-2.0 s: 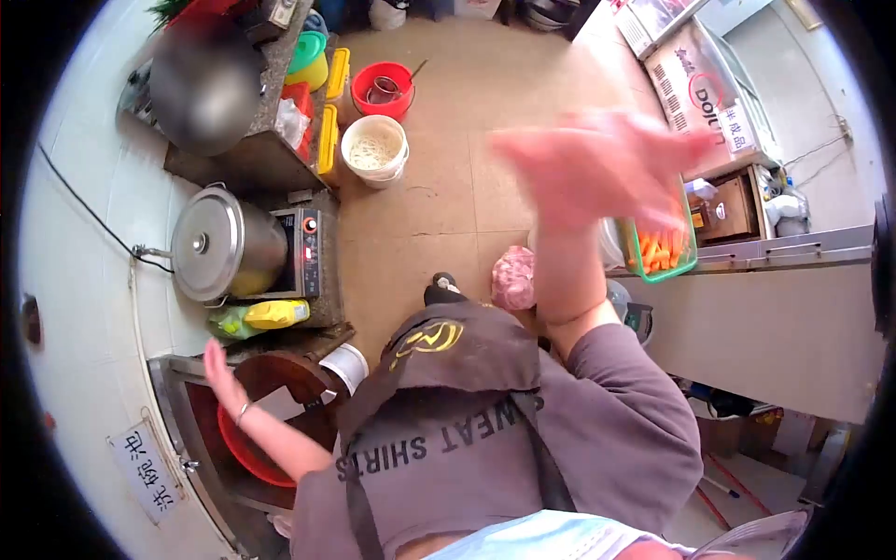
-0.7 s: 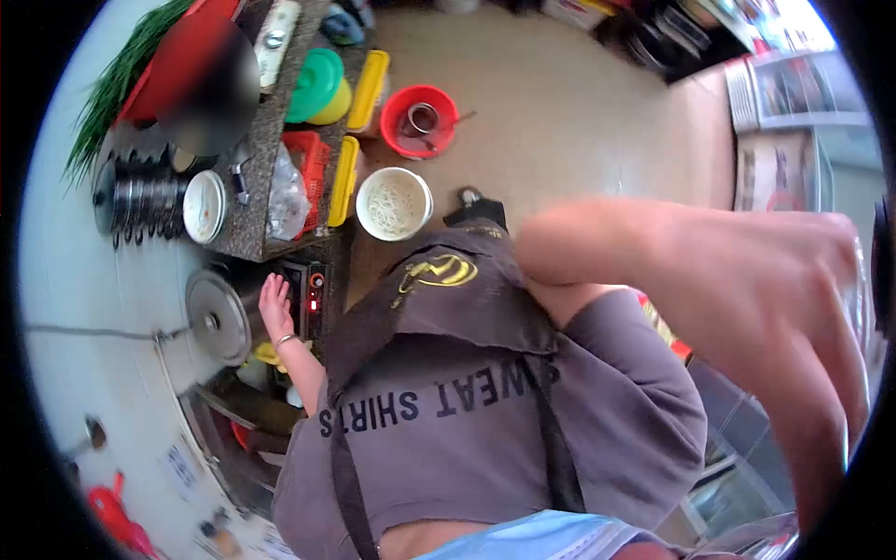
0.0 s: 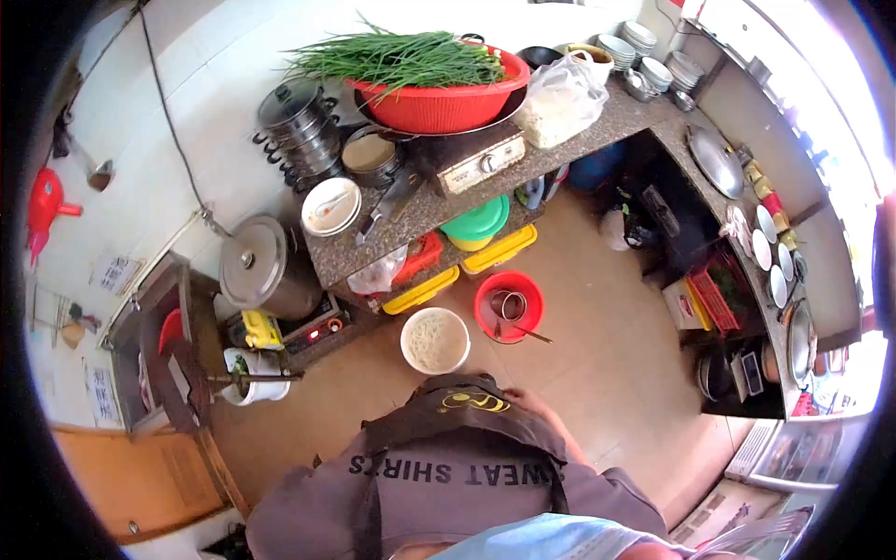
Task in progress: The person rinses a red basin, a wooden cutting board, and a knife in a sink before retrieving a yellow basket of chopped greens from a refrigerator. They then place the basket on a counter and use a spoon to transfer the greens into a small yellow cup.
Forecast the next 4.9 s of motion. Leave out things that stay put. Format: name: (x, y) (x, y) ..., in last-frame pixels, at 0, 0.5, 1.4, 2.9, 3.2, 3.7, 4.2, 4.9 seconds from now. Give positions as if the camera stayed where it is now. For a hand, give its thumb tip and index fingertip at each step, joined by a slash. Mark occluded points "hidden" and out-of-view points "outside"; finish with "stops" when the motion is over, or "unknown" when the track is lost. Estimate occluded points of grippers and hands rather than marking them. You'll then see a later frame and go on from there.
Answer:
left hand: (409, 407)/(405, 406) (442, 372)/(438, 374) (714, 328)/(711, 328) (750, 514)/(748, 513) outside unknown
right hand: (501, 403)/(501, 394) (561, 375)/(562, 370) (649, 458)/(642, 462) (684, 552)/(684, 550) outside outside outside unknown

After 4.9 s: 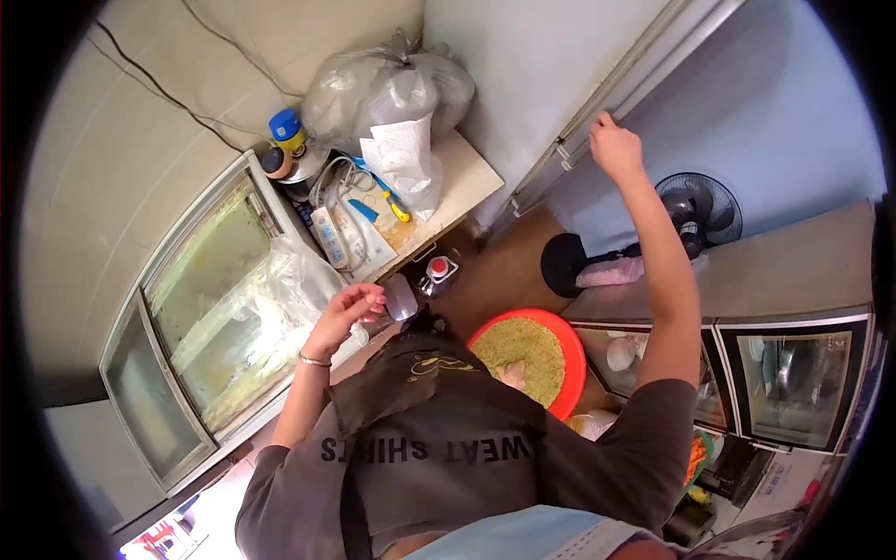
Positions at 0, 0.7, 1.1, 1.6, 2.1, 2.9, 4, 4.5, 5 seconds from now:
yellow basket of chopped greens: hidden hidden hidden outside outside (677, 153) (740, 207) (709, 197) (591, 266)
refrigerator door: (644, 77) (756, 151) (748, 194) (769, 138) (780, 125) (779, 150) hidden hidden hidden
left hand: (372, 298)/(382, 294) (481, 179)/(486, 177) (660, 138)/(659, 136) (704, 15)/(682, 7) outside (600, 196)/(613, 186) (738, 284)/(713, 254) (713, 236)/(716, 224) (611, 250)/(603, 240)
right hand: (592, 136)/(597, 134) (752, 197)/(768, 204) (766, 237)/(765, 237) (779, 237)/(778, 235) (779, 236)/(777, 238) (782, 252)/(780, 255) unknown

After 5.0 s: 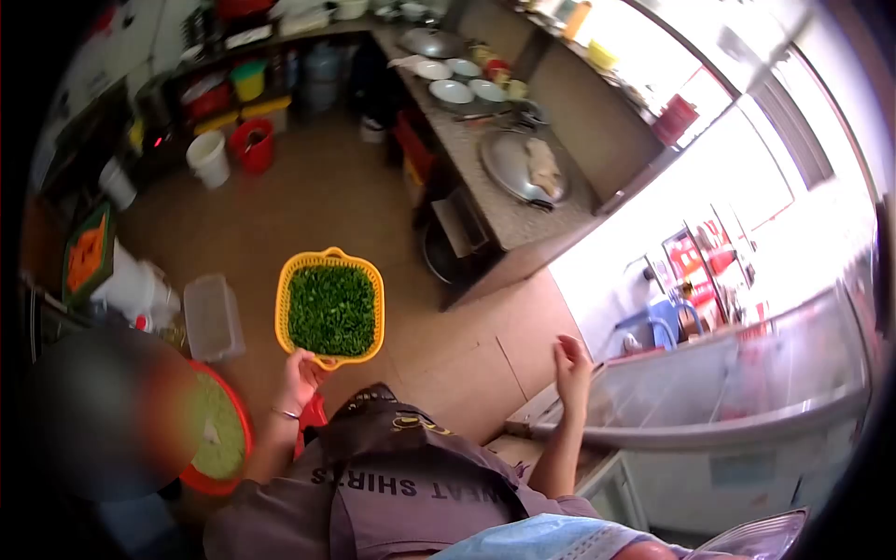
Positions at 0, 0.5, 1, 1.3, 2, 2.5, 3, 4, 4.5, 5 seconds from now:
yellow basket of chopped greens: (330, 308) (320, 209) (356, 90) (342, 61) (372, 16) (385, 14) (393, 5) (356, 2) stops
white bowl: (451, 92) (451, 92) (451, 92) (459, 100) (494, 84) (496, 84) (471, 61) (448, 16) outside outside
white bowl: (487, 91) (487, 91) (487, 91) (487, 91) (487, 91) (494, 88) (469, 57) (435, 6) outside outside
white bowl: (462, 67) (462, 67) (462, 67) (462, 67) (462, 67) (462, 67) (462, 67) (446, 23) outside (396, 0)
left hand: (306, 353)/(316, 356) (306, 251)/(307, 254) (338, 115)/(340, 116) (330, 81)/(330, 82) (355, 24)/(357, 24) (369, 18)/(371, 21) (378, 8)/(379, 10) (343, 11)/(345, 12) stops
right hand: (557, 347)/(560, 337) (481, 241)/(483, 228) (469, 115)/(466, 122) (466, 117)/(464, 123) (497, 103)/(491, 107) (489, 98)/(491, 106) (471, 72)/(471, 78) (450, 23)/(456, 28) outside outside/(403, 1)

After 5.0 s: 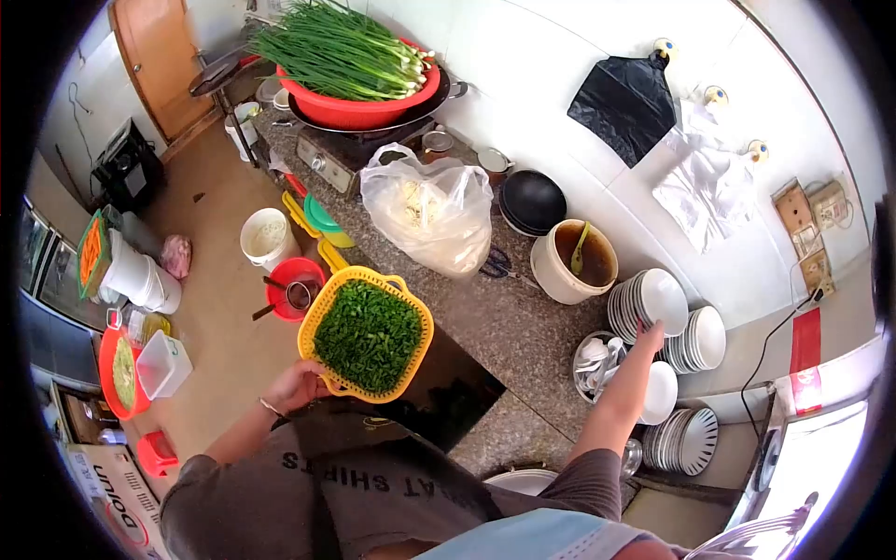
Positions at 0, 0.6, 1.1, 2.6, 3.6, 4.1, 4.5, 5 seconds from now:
yellow basket of chopped greens: (365, 335) (384, 345) (344, 368) (466, 314) (384, 402) (344, 470) (358, 546) outside
white bowl: hidden hidden hidden (722, 340) (706, 336) (698, 334) stops
white and pink cloth: (365, 550) (365, 550) (365, 550) (365, 550) (365, 550) (354, 550) outside outside
left hand: (322, 367)/(336, 360) (335, 342)/(338, 348) (304, 356)/(306, 362) (417, 320)/(424, 328) (342, 372)/(349, 379) (302, 433)/(311, 438) (312, 521)/(321, 524) outside
right hand: (661, 317)/(656, 324) outside outside (721, 361)/(712, 361) outside (334, 550)/outside outside outside

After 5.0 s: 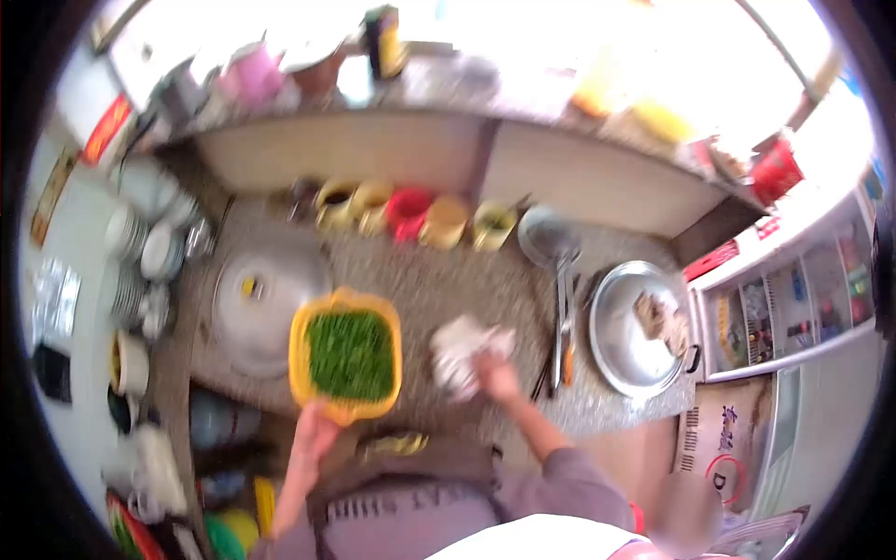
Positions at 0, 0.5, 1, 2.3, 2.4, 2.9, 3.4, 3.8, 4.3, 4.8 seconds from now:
yellow basket of chopped greens: (346, 356) (351, 360) (351, 379) (342, 364) (341, 361) (341, 357) (328, 381) (328, 386) (351, 385) (363, 370)
white and pink cloth: (469, 353) (506, 357) stops
small yellow cup: (493, 225) (493, 225) (493, 225) (490, 236) (488, 253) (400, 345) (344, 380) (348, 394) (363, 394) (377, 362)
small metal spoon: (511, 210) (511, 210) (511, 210) (500, 234) (492, 244) (420, 337) (328, 389) (337, 373) (351, 348) (406, 348)
left hand: (323, 399)/(332, 387) (328, 400)/(336, 397) (330, 420)/(337, 417) (329, 407)/(335, 404) (325, 405)/(331, 400) (323, 390)/(322, 377) (306, 396)/(315, 392) (313, 405)/(306, 388) (334, 406)/(327, 386) (342, 397)/(336, 378)
right hand: (481, 372)/(476, 358) (524, 322)/(529, 308) (503, 248)/(515, 233) (497, 246)/(502, 234) (492, 254)/(499, 244) (399, 358)/(385, 335) (341, 414)/(325, 412) (312, 387)/(298, 384) (341, 372)/(324, 372) (392, 359)/(388, 355)

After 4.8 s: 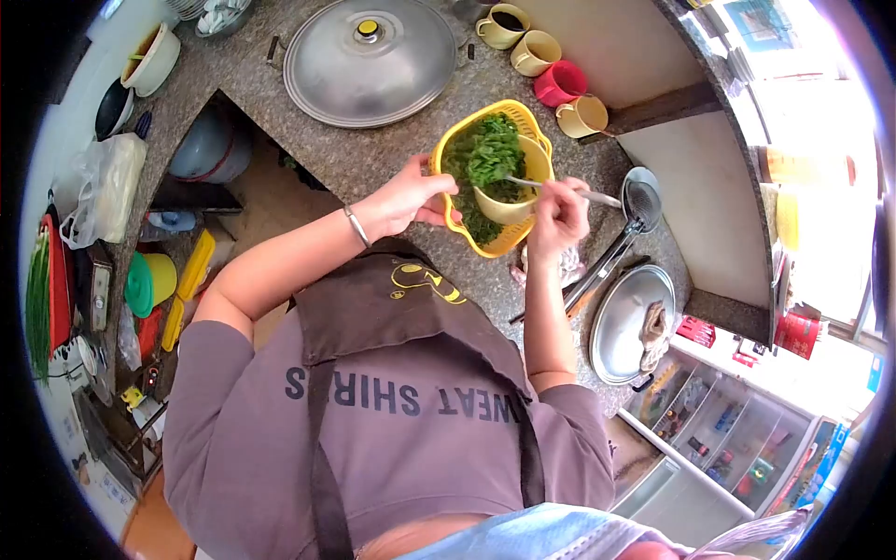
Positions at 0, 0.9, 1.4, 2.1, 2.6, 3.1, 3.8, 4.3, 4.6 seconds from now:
yellow basket of chopped greens: (491, 176) (507, 182) (517, 163) (513, 163) (511, 166) (522, 181) (507, 159) (544, 150) (569, 149)
small yellow cup: (511, 179) (507, 176) (547, 169) (617, 197) (600, 201) (605, 215) (600, 194) stops
small metal spoon: (553, 189) (525, 164) (565, 161) (634, 198) (611, 198) (603, 224) (596, 205) (596, 205) hidden
left hand: (453, 188)/(440, 164) (477, 195)/(455, 161) (481, 176)/(465, 154) (468, 176)/(468, 178) (472, 181)/(473, 184) (483, 189)/(483, 193) (467, 173)/(468, 174) (505, 161)/(503, 143) (535, 151)/(531, 134)
right hand: (540, 189)/(548, 183) (523, 167)/(520, 145) (592, 177)/(615, 172) (638, 218)/(653, 219) (609, 219)/(619, 220) (600, 245)/(611, 238) (608, 221)/(641, 228) (605, 220)/(600, 221) (618, 234)/(615, 233)

